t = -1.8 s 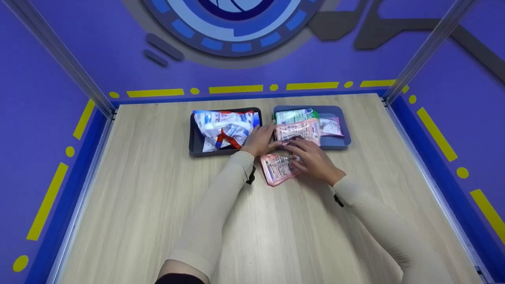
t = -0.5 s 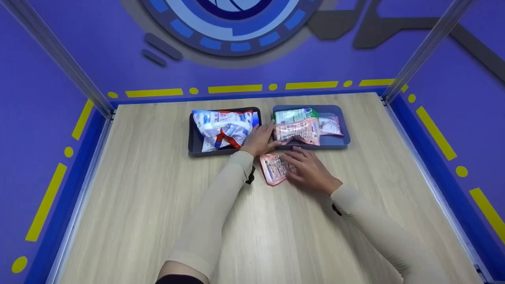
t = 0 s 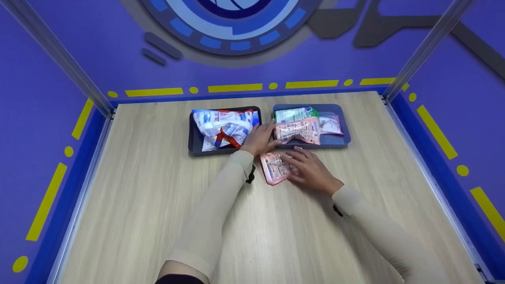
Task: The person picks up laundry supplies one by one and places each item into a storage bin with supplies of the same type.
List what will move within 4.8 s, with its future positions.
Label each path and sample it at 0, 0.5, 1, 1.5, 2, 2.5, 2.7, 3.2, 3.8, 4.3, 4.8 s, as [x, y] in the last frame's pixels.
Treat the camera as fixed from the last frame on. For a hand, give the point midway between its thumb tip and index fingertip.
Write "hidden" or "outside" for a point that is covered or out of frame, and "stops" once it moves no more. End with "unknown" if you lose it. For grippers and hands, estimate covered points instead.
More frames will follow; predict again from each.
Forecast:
pink detergent pouch: [280, 166] [283, 167] [290, 167] [293, 168] stops
right hand: [287, 170] [291, 172] [297, 173] stops

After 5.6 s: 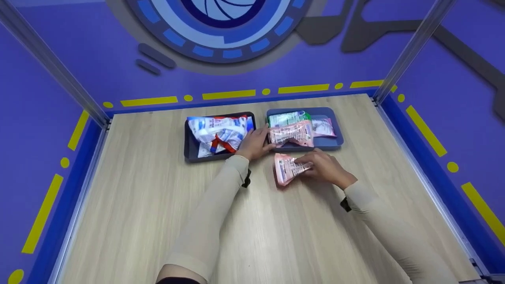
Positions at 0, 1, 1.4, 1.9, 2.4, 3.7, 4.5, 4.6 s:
pink detergent pouch: [293, 168] [296, 151] [299, 144] [300, 138] [302, 134] [308, 124] [313, 123] [312, 123]
right hand: [300, 171] [304, 153] [307, 148] [308, 141] [310, 138] [316, 128] [321, 129] [321, 129]

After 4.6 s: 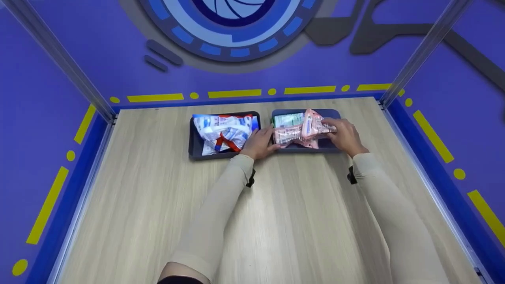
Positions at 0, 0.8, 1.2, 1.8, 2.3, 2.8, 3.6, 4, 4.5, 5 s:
right hand: [326, 131] [330, 133] [329, 135] [326, 137] [327, 136] [330, 137] [329, 139] [328, 140] [325, 148] [323, 159]

